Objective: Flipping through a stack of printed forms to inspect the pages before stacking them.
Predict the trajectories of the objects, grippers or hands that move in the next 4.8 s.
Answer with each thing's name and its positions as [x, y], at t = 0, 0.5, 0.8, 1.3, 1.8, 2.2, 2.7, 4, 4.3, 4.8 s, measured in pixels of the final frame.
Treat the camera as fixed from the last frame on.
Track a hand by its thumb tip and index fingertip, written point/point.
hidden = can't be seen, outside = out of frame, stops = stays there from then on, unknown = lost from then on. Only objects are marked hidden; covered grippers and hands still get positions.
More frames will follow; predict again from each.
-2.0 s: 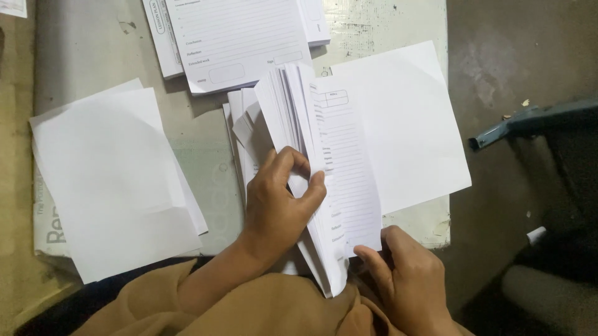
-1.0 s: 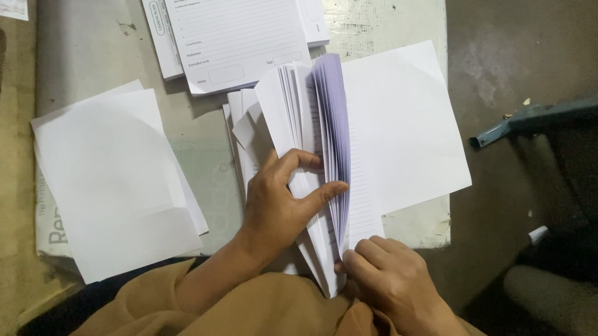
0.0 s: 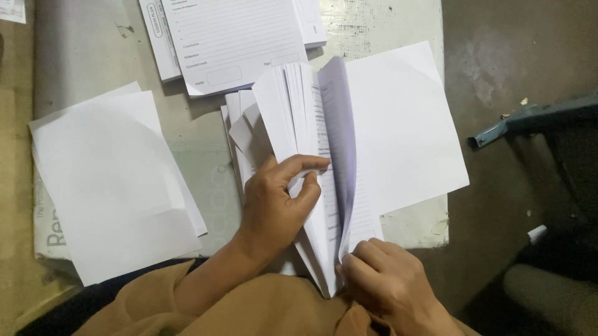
left hand: [309, 176]/[327, 163] [346, 192]/[321, 175] [343, 190]/[320, 174] [328, 178]/[315, 181] [311, 179]/[316, 163] [325, 179]/[325, 176] [348, 198]/[320, 182] [315, 180]/[303, 185] [311, 181]/[328, 168] [349, 199]/[322, 180]
right hand: [344, 259]/[356, 276] [353, 270]/[353, 274] [354, 270]/[357, 279] [346, 272]/[367, 290] [369, 242]/[386, 255] [345, 258]/[363, 272] [340, 271]/[357, 279] [364, 251]/[379, 260] [361, 252]/[367, 259] [347, 291]/[347, 292]

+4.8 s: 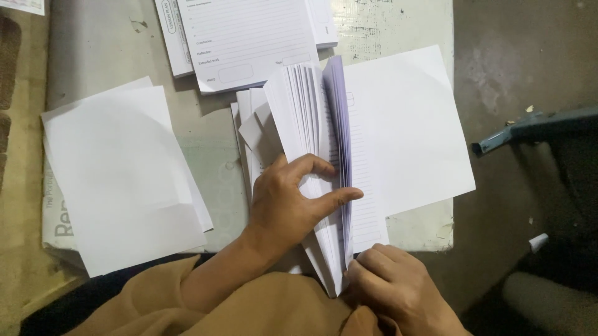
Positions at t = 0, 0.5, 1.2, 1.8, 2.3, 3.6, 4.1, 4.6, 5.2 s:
left hand: [358, 196]/[331, 178] [351, 188]/[328, 175] [327, 177]/[315, 182] [321, 178]/[337, 161] [321, 178]/[337, 166] [354, 196]/[330, 179] [350, 193]/[326, 177] [343, 186]/[325, 179] [323, 180]/[339, 151]
right hand: [354, 287]/[353, 290] [349, 285]/[357, 292] [375, 259]/[384, 265] [384, 243]/[391, 244] [378, 241]/[390, 256] [350, 267]/[362, 275] [352, 262]/[358, 268] [352, 261]/[357, 266] [360, 258]/[371, 264]

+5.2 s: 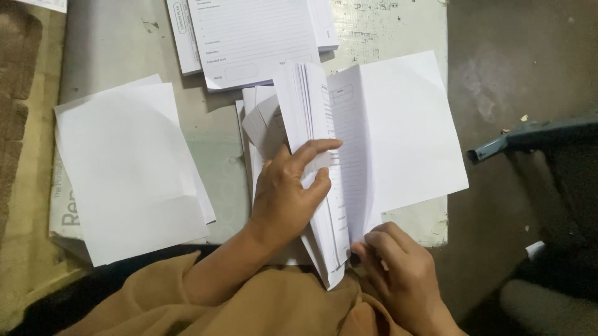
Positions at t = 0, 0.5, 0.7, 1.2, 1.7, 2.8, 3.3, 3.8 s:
left hand: [323, 172]/[338, 145] [355, 186]/[331, 169] [353, 185]/[330, 169] [350, 182]/[329, 169] [340, 177]/[328, 170] [357, 189]/[330, 171] [350, 184]/[329, 171] [349, 183]/[326, 170]
right hand: [357, 246]/[368, 252] [349, 254]/[357, 258] [352, 252]/[356, 252] stops

